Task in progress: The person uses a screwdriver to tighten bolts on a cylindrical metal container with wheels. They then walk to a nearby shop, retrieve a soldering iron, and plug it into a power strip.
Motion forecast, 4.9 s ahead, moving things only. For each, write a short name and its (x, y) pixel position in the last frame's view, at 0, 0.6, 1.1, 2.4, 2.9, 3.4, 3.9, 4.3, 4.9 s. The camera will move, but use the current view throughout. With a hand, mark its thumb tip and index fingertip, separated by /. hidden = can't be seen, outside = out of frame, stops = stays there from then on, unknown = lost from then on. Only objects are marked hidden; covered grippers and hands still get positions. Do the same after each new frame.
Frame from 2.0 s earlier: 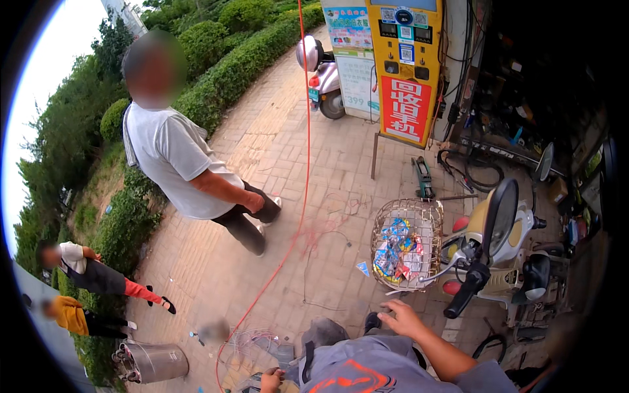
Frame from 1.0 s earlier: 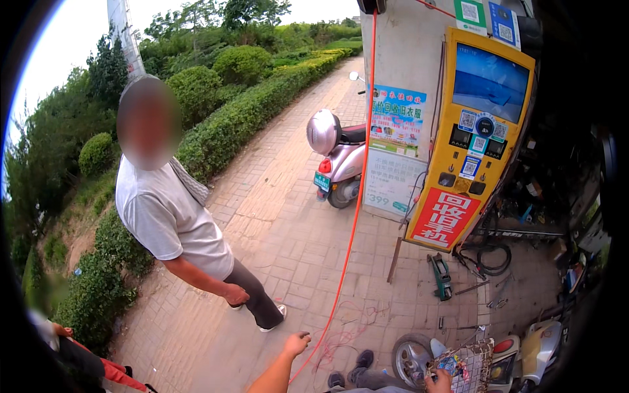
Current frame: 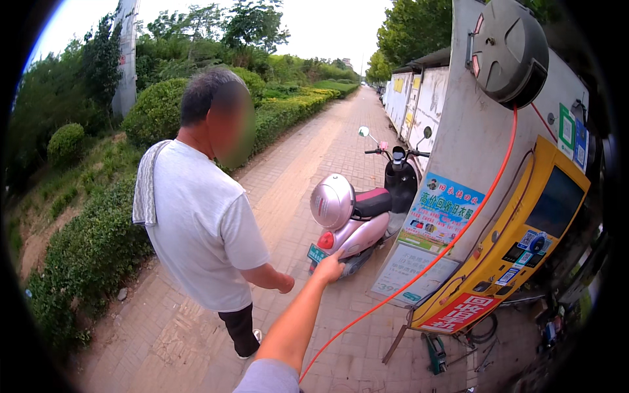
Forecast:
left hand: (343, 266)/(342, 249) (378, 212)/(387, 199) (314, 354)/(313, 345) (374, 353)/(367, 351) (460, 336)/(458, 336) (490, 343)/(487, 342) (491, 328)/(486, 329) (499, 328)/(495, 330) (518, 313)/(515, 314)
right hand: outside outside outside outside outside (497, 389)/outside outside outside (521, 378)/(518, 383)

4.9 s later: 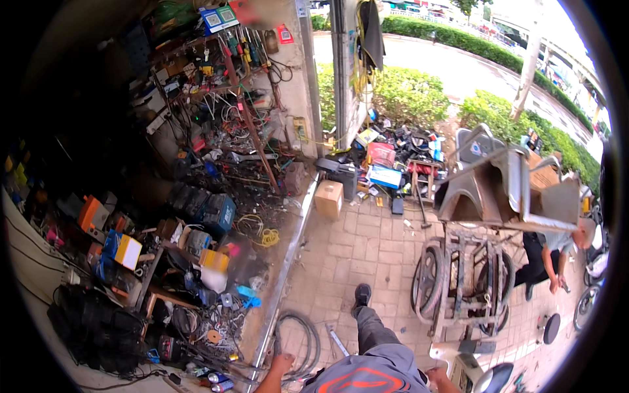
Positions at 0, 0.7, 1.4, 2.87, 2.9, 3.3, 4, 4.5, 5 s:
soldering iron with teal handle and black cord: hidden hidden (279, 161) (280, 159) (280, 159) (280, 161) (303, 157) (309, 147) (309, 148)
rusty metal soldering iron stand: hidden hidden hidden (298, 165) (298, 165) (300, 167) (320, 163) (330, 157) (327, 155)
left hand: (287, 360)/(285, 361) (289, 292)/(289, 295) (280, 180)/(275, 177) (270, 160)/(268, 164) (270, 160)/(268, 165) (270, 164)/(269, 168) (293, 164)/(292, 163) (296, 154)/(295, 154) (296, 156)/(295, 155)
right hand: (419, 374)/(421, 374) (347, 204)/(350, 207) (312, 169)/(314, 169) (301, 158)/(304, 159) (301, 158)/(304, 159) (301, 160)/(303, 160) (323, 159)/(325, 161) (335, 153)/(336, 153) (333, 151)/(336, 152)

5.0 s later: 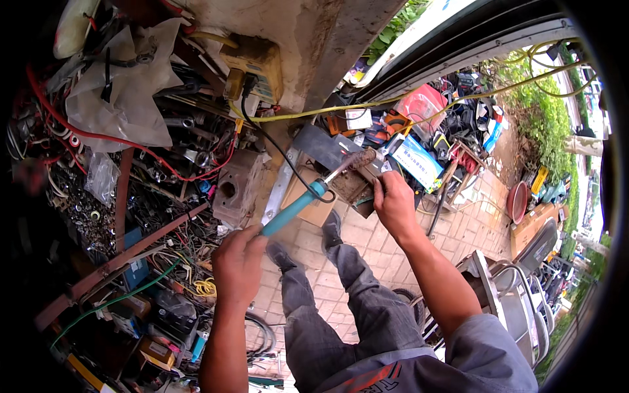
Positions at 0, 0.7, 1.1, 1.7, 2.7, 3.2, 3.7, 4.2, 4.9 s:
soldering iron with teal handle and black cord: (310, 195) (295, 198) (298, 198) (298, 200) (351, 172) (418, 173) (428, 191) (465, 231) (558, 236)
rusty metal soldering iron stand: (356, 183) (346, 193) (350, 192) (346, 197) (373, 192) (414, 200) (426, 221) (453, 217) (517, 252)
left hand: (261, 242)/(257, 228) (236, 224)/(237, 217) (241, 231)/(242, 224) (243, 230)/(243, 223) (315, 163)/(320, 171) (237, 200)/(247, 208) (289, 204)/(304, 205) (453, 251)/(458, 234) (398, 300)/(410, 305)
right hand: (376, 182)/(381, 185) (365, 190)/(370, 189) (369, 192)/(376, 194) (367, 195)/(371, 196) (390, 193)/(392, 195) (433, 203)/(430, 203) (444, 224)/(441, 225) (469, 236)/(465, 236) (524, 267)/(521, 265)

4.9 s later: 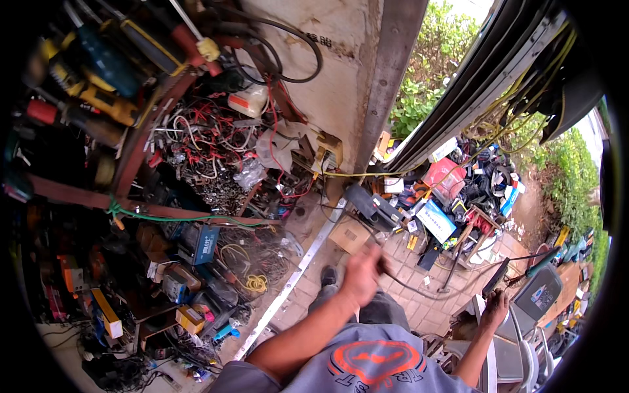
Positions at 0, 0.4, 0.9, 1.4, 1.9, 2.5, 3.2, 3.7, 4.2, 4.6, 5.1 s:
soldering iron with teal handle and black cord: (539, 265) (548, 297) hidden hidden hidden outside outside outside hidden hidden hidden
rusty metal soldering iron stand: (496, 279) (506, 301) outside outside outside outside outside outside outside hidden hidden
left hand: (372, 246)/(379, 252) (428, 348)/(437, 348) (396, 347)/(398, 349) (381, 377)/(378, 380) outside outside outside outside outside outside outside
right hand: (504, 292)/(501, 291) (508, 318)/(507, 315) outside outside outside outside outside outside unknown

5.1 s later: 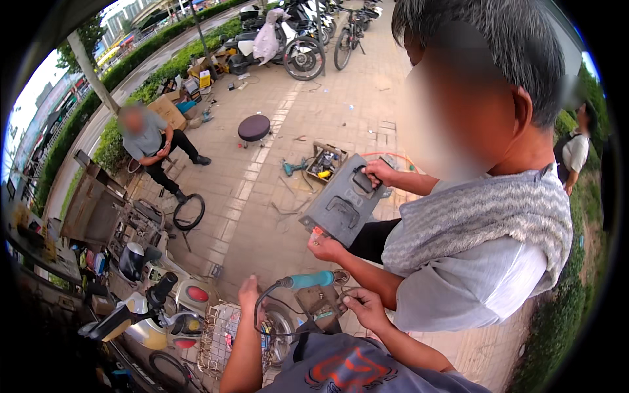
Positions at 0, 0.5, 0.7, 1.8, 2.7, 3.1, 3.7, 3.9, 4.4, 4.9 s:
soldering iron with teal handle and black cord: (318, 280) (209, 222) (194, 220) (310, 101) (326, 53) (309, 43) (273, 48) (264, 52) (255, 70) (256, 89)
rusty metal soldering iron stand: (320, 305) (224, 237) (212, 231) (294, 111) (313, 58) (300, 46) (272, 44) (262, 49) (250, 69) (250, 91)
left hand: (253, 275)/(257, 278) (226, 269)/(231, 268) (226, 270)/(230, 269) (240, 169)/(244, 170) (264, 72)/(266, 73) (253, 63)/(255, 64) (242, 63)/(242, 65) (236, 70)/(239, 71) (241, 77)/(243, 78) (248, 78)/(250, 80)
right hand: (344, 295)/(340, 295) (243, 225)/(243, 229) (228, 217)/(229, 221) (304, 107)/(305, 109) (319, 54)/(319, 55) (306, 42)/(305, 43) (277, 42)/(277, 42) (266, 46)/(266, 46) (252, 65)/(252, 65) (250, 89)/(249, 89)

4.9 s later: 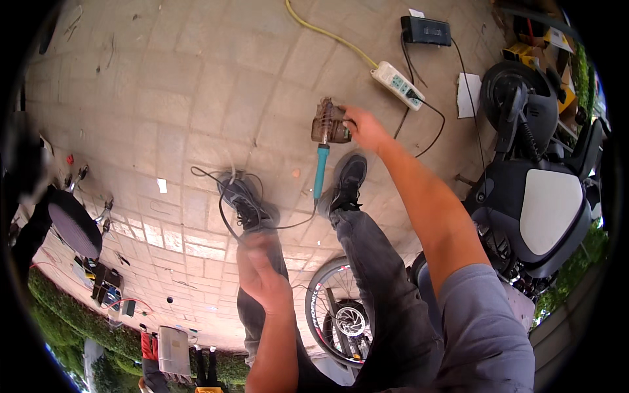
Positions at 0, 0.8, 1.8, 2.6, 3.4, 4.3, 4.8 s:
soldering iron with teal handle and black cord: (322, 157) (319, 142) stops
rusty metal soldering iron stand: (331, 124) (329, 111) stops
left hand: (253, 249)/(262, 237) (399, 286)/(392, 277) (404, 260)/(391, 236) (406, 255)/(394, 233) (250, 328)/(243, 314) (300, 392)/(298, 379) (332, 366)/(336, 356)
right hand: (347, 123)/(348, 119) (431, 119)/(417, 129) (412, 90)/(411, 89) (403, 91)/(402, 91) (417, 262)/(423, 246) (461, 290)/(467, 264) (366, 362)/(379, 342)

